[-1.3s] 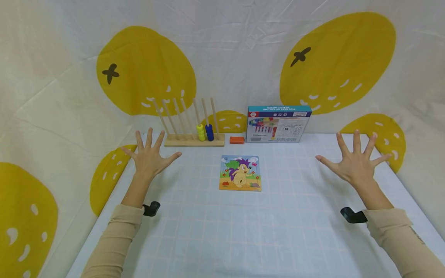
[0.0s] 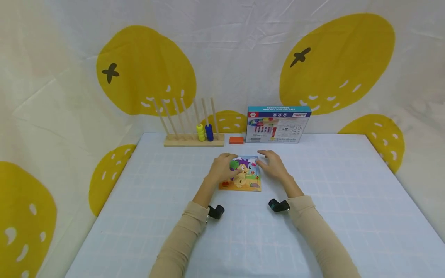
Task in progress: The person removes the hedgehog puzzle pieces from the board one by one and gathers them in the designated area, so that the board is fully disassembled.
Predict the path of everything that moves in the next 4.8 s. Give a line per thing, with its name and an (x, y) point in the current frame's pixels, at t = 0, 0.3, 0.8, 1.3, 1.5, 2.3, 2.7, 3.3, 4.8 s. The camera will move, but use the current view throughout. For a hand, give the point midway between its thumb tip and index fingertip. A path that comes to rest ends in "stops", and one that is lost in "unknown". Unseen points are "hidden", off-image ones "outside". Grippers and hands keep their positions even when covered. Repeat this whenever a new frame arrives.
left hand: (238, 164) (248, 167) (248, 168) (248, 168) (247, 168) stops

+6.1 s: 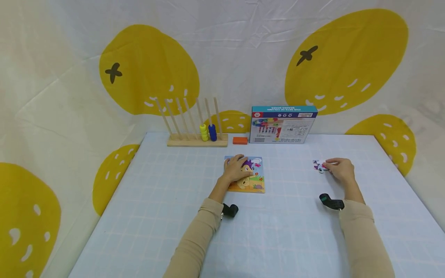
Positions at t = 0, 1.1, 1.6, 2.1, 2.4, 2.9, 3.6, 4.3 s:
puzzle piece with purple hedgehog spikes: hidden hidden (243, 162) (243, 162) (243, 162) (244, 162) (245, 161) (262, 157)
left hand: (250, 166) (249, 166) (246, 174) (242, 176) (241, 175) (241, 175) (244, 177) (244, 178)
right hand: (328, 164) (326, 162) (277, 158) (245, 160) (242, 162) (242, 163) (243, 161) (265, 154)

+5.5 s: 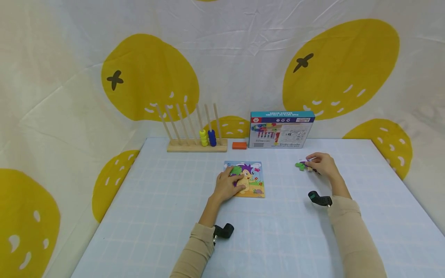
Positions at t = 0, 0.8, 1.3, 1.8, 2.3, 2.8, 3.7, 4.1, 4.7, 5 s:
right hand: (309, 161) (304, 161) (302, 163) (305, 168) (305, 168) (306, 168) (264, 160) (239, 163) (231, 168) (233, 168)

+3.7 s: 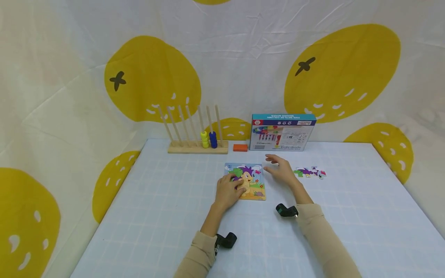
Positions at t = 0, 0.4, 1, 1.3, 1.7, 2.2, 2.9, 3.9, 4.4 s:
puzzle piece with blue sky and green patch: (232, 169) (232, 169) (232, 169) (232, 169) (232, 169) (233, 168) (232, 169) (245, 166) (276, 163)
right hand: (266, 162) (241, 164) (232, 170) (234, 170) (236, 170) (235, 168) (233, 171) (246, 163) (277, 159)

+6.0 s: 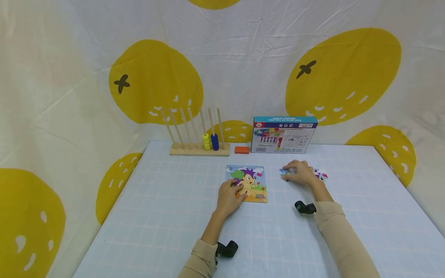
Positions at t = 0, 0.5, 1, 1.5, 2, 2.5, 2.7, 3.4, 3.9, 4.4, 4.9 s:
right hand: (283, 174) (283, 174) (282, 169) (261, 176) (255, 181) (257, 183) stops

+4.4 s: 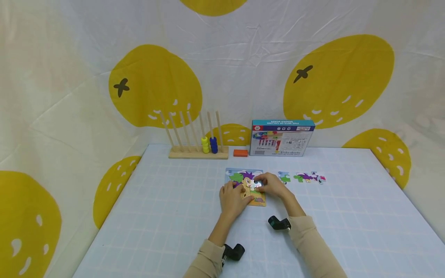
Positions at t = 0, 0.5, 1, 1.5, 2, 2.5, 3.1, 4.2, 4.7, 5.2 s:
puzzle piece with hedgehog face and flower: (253, 185) (254, 185) (256, 184) (286, 182) (320, 191) (324, 193) (322, 191) (320, 190) (320, 190) hidden
right hand: (254, 186) (257, 188) (259, 186) (292, 185) (328, 194) (333, 196) (331, 194) (330, 193) (330, 191) (298, 176)

